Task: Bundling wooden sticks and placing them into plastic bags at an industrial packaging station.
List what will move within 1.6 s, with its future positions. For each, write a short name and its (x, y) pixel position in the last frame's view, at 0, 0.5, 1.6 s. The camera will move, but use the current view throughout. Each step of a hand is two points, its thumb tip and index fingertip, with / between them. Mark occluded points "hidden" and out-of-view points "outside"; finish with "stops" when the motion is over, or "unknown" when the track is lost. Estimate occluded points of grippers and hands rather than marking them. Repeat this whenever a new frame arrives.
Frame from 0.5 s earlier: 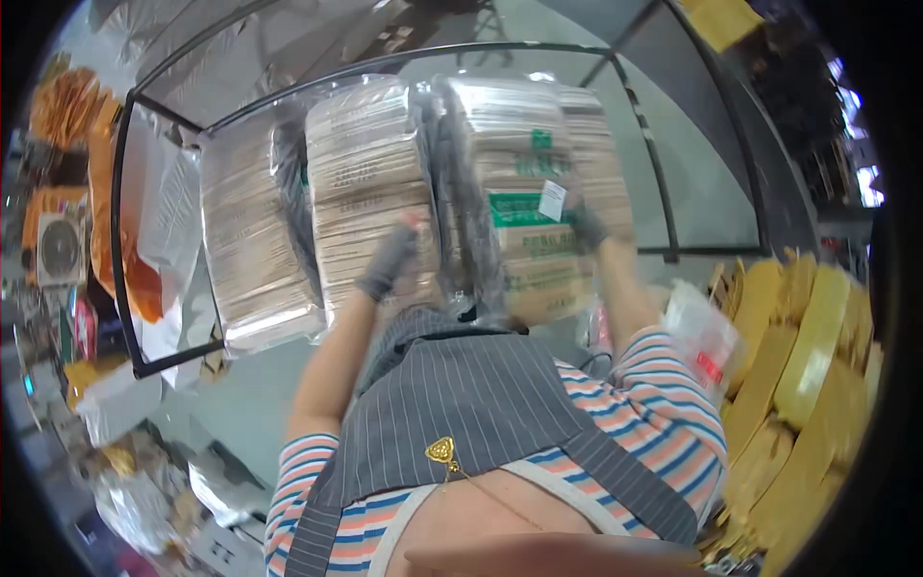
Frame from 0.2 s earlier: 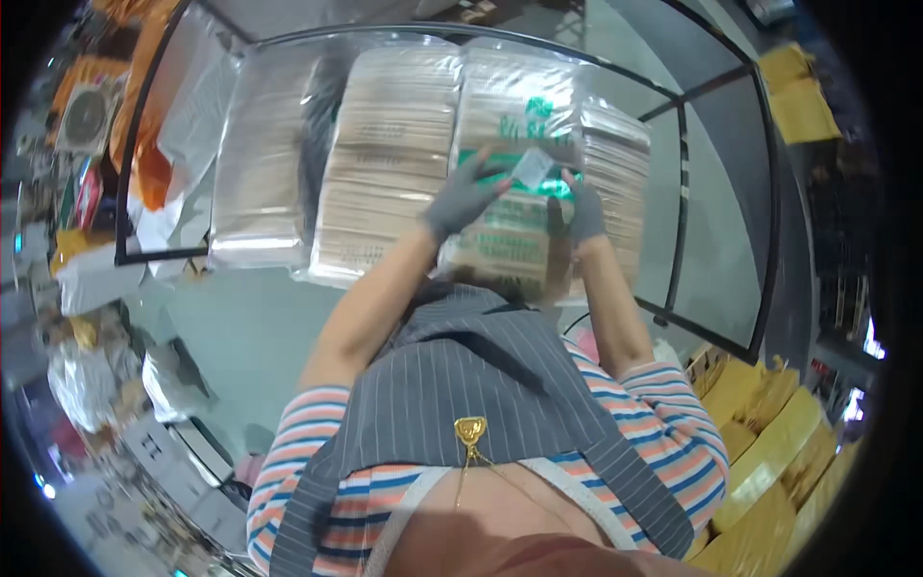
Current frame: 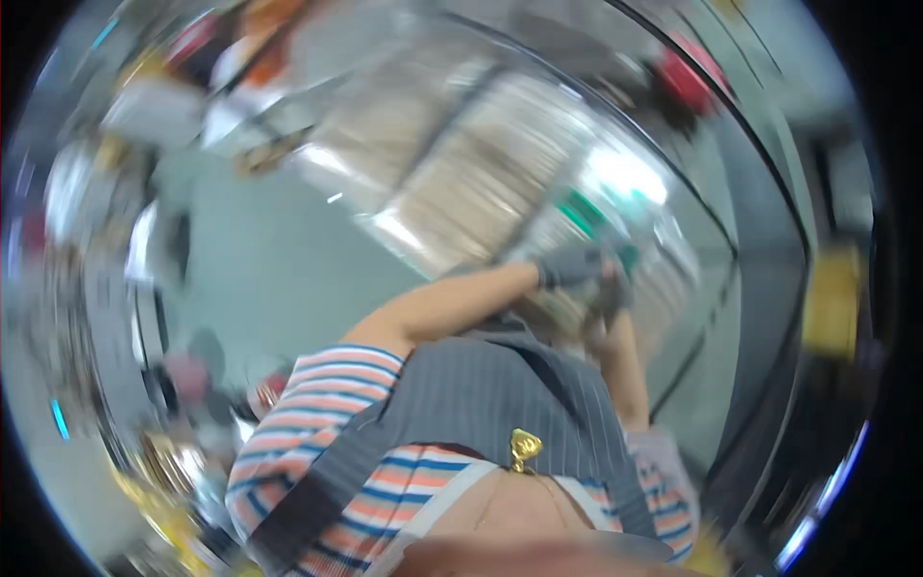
left hand: (605, 275)/(609, 257) (297, 358)/(304, 356) (239, 414)/(240, 420)
right hand: (511, 117)/(517, 111) (331, 241)/(332, 230) (185, 269)/(188, 260)

